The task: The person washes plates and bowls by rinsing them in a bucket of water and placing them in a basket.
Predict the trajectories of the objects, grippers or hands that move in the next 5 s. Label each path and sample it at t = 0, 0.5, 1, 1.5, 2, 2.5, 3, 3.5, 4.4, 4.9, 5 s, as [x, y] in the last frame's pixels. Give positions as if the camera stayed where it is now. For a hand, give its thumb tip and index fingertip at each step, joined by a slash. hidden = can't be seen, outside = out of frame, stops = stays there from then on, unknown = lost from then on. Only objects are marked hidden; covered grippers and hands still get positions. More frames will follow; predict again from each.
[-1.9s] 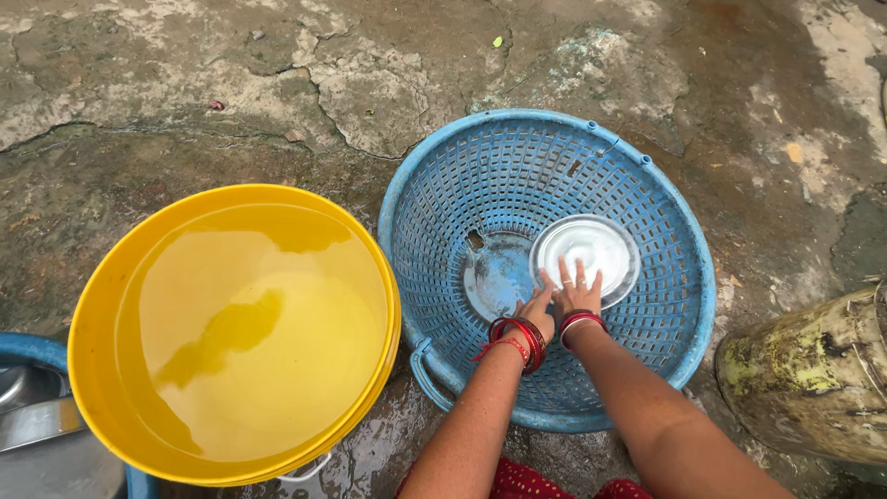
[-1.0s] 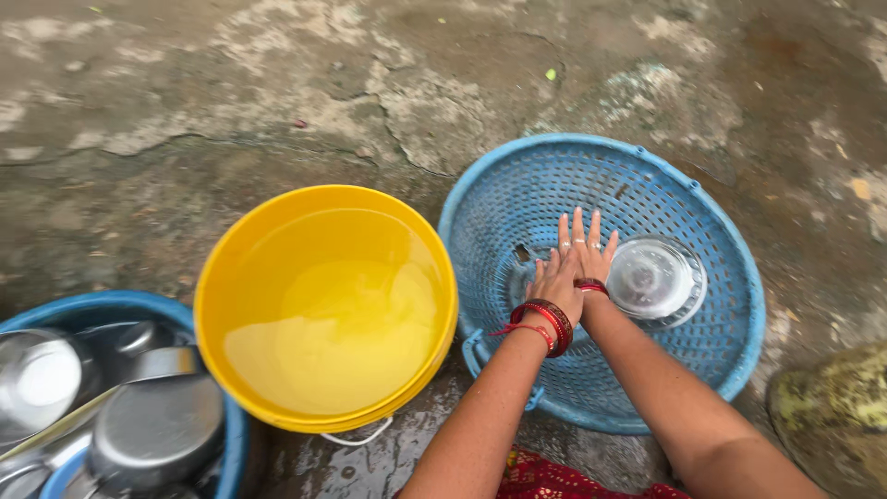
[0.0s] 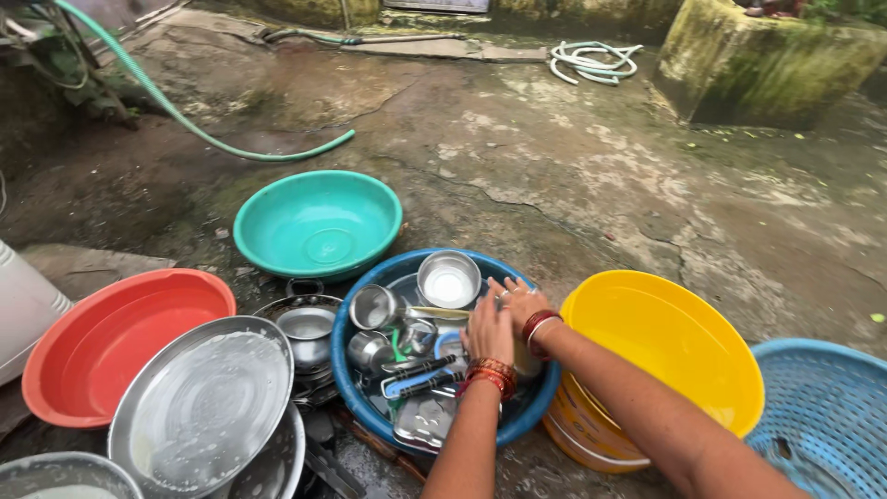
deep steel bowl: [449, 280] [450, 275] [426, 295] [453, 274] [458, 299] [487, 290] [578, 323] [663, 354] [633, 315] [634, 341] [624, 346]
left hand: [507, 310]/[488, 289] [444, 309]/[428, 304] [422, 307]/[413, 309] [417, 311]/[419, 313] [418, 305]/[436, 301] [457, 279]/[487, 286] [537, 260]/[548, 294] [668, 347]/[647, 345] [628, 297]/[625, 304] [611, 316]/[591, 329] [596, 322]/[580, 336]
right hand: [500, 309]/[490, 277] [457, 296]/[460, 297] [439, 277]/[436, 286] [464, 299]/[464, 304] [482, 272]/[478, 279] [500, 291]/[491, 272] [564, 263]/[561, 257] [675, 328]/[657, 336] [628, 356]/[623, 347] [629, 377]/[630, 378] [629, 385]/[628, 384]

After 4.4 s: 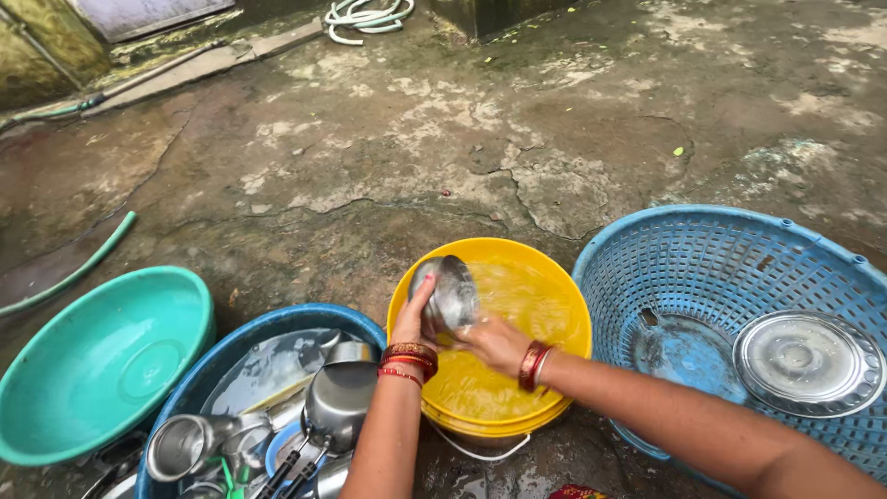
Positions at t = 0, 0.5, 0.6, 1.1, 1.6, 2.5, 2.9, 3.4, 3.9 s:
deep steel bowl: [445, 292] [474, 299] [472, 306] [470, 298] [487, 331] [687, 307] [710, 406] hidden hidden
steel saucepan with black handle: [342, 403] [342, 403] [342, 403] [342, 403] [342, 403] [342, 403] [342, 403] [342, 403] [359, 411]
left hand: [428, 280]/[437, 281] [446, 286]/[440, 303] [440, 295]/[437, 312] [415, 284]/[442, 290] [480, 339]/[464, 332] [643, 318]/[613, 291] [675, 419]/[654, 394] [583, 280]/[564, 243] [306, 389]/[308, 388]
right hand: [459, 335]/[454, 326] [482, 340]/[485, 339] [488, 344]/[489, 342] [491, 244]/[465, 270] [502, 346]/[489, 309] [682, 305]/[679, 300] [718, 399]/[730, 396] [579, 247]/[575, 237] [306, 390]/[299, 373]

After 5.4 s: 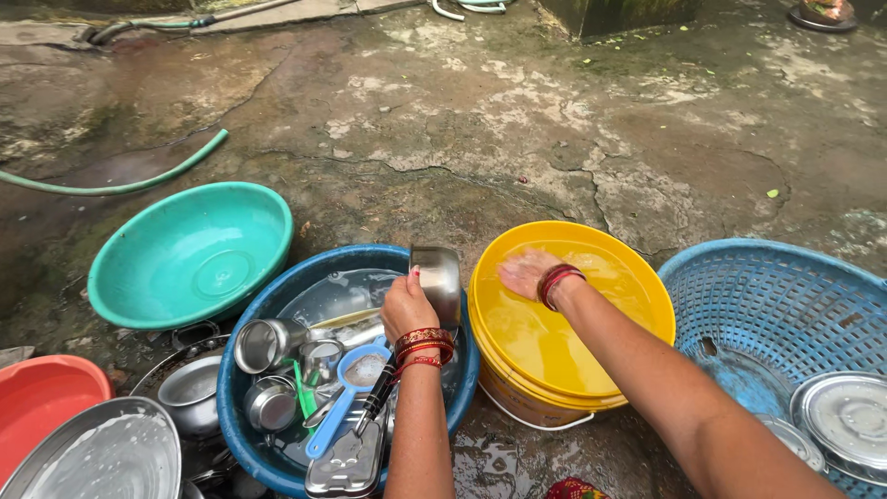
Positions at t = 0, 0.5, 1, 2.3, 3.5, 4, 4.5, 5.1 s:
steel saucepan with black handle: [434, 286] [435, 274] [428, 258] [391, 258] [555, 296] [546, 362] [566, 318] [631, 265]
left hand: [413, 267]/[415, 286] [444, 279]/[433, 275] [458, 293]/[462, 299] [372, 296]/[344, 289] [547, 286]/[554, 274] [507, 268]/[514, 283] [593, 269]/[568, 270] [583, 250]/[573, 247]
right hand: [530, 240]/[519, 247] [536, 238]/[533, 241] [451, 233]/[440, 244] [408, 292]/[413, 283] [549, 350]/[545, 342] [517, 317]/[518, 313] [518, 318]/[517, 318] [695, 236]/[670, 242]

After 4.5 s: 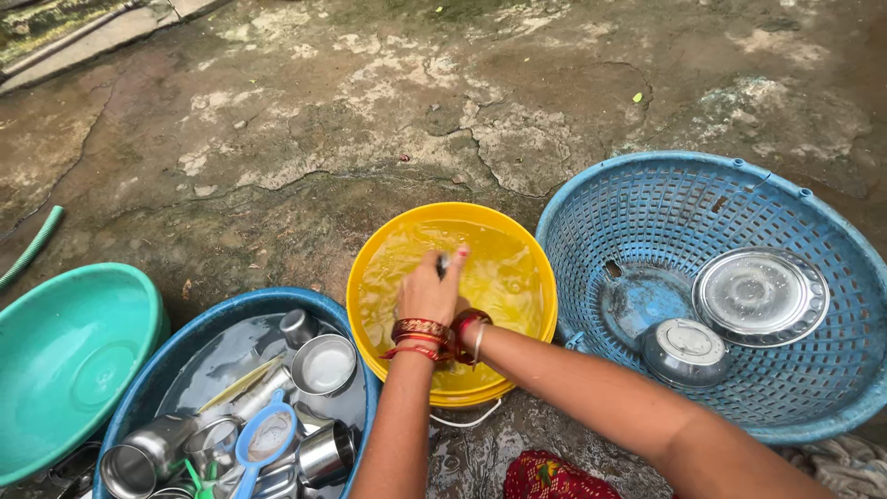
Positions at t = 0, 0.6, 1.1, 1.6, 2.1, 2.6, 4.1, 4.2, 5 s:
steel saucepan with black handle: [452, 313] [484, 245] [625, 285] [618, 319] [638, 288] [660, 281] [661, 273] stops
small steel cup: [324, 365] [324, 365] [324, 365] [324, 365] [324, 365] [324, 365] hidden hidden [296, 381]
blue plastic tea strainer: [265, 441] [265, 441] [265, 441] [265, 441] [265, 441] [265, 441] [265, 441] [265, 441] [296, 480]
left hand: [457, 257]/[440, 263] [443, 241]/[439, 236] [637, 307]/[567, 282] [643, 350]/[590, 354] [670, 362]/[649, 355] [643, 344]/[618, 313] [313, 390]/[298, 374] [308, 390]/[302, 376] [289, 387]/[269, 370]
right hand: [417, 323]/[417, 322] [544, 189]/[526, 201] [633, 228]/[630, 241] [576, 308]/[567, 275] [610, 301]/[599, 299] [613, 305]/[610, 294] [313, 382]/[311, 343] [327, 389]/[323, 356] [323, 376]/[319, 362]

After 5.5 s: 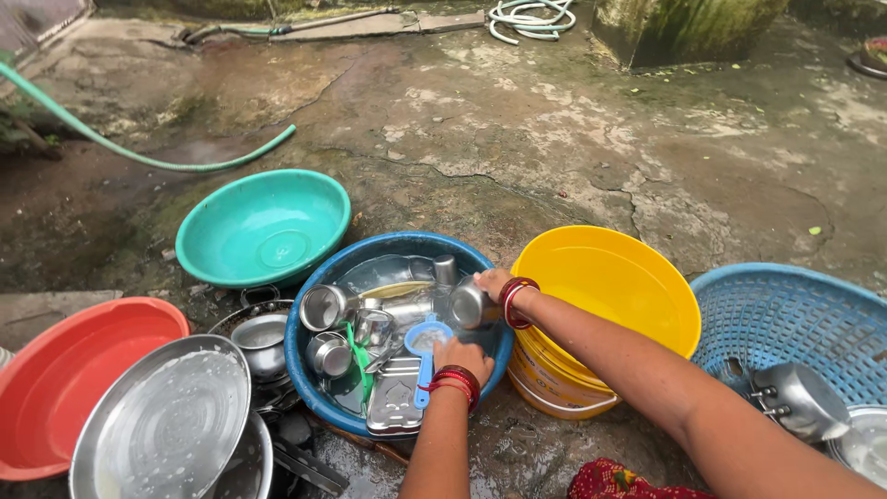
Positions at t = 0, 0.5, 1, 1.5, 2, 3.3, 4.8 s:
steel mug with handle: [458, 354] [459, 341] [581, 312] [575, 316] [568, 323] [597, 327] [596, 295]
small steel cup: [474, 305] [485, 300] [591, 287] [594, 309] [602, 340] [630, 274] [633, 282]
left hand: [487, 361]/[475, 364] [438, 311]/[437, 318] [587, 324]/[573, 308] [568, 293]/[556, 298] [568, 327]/[560, 325] [584, 282]/[595, 289] [570, 269]/[582, 278]
right hand: [470, 272]/[473, 284] [481, 265]/[488, 274] [573, 292]/[578, 296] [586, 294]/[585, 300] [591, 325]/[601, 327] [613, 277]/[620, 265] [614, 270]/[602, 277]

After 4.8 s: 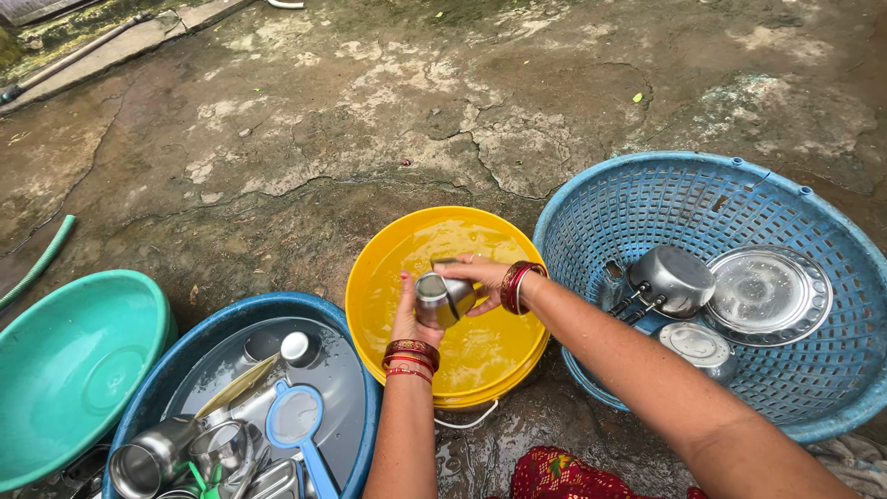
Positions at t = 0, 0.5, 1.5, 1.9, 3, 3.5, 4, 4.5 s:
steel mug with handle: [437, 301] [477, 288] [555, 263] [585, 286] [597, 275] [609, 278] [609, 278] hidden
small steel cup: [455, 281] [451, 298] [578, 241] [600, 266] hidden hidden hidden hidden
left hand: [405, 277]/[425, 277] [447, 324]/[434, 321] [541, 224]/[544, 222] [565, 275]/[564, 265] [596, 286]/[586, 269] [473, 241]/[467, 219] [283, 393]/[261, 385] [287, 395]/[260, 406]
right hand: [441, 265]/[443, 267] [470, 287]/[458, 273] [599, 211]/[578, 216] [599, 252]/[601, 258] [595, 279]/[601, 274] [472, 210]/[461, 191] [293, 374]/[266, 355] [316, 376]/[329, 355]

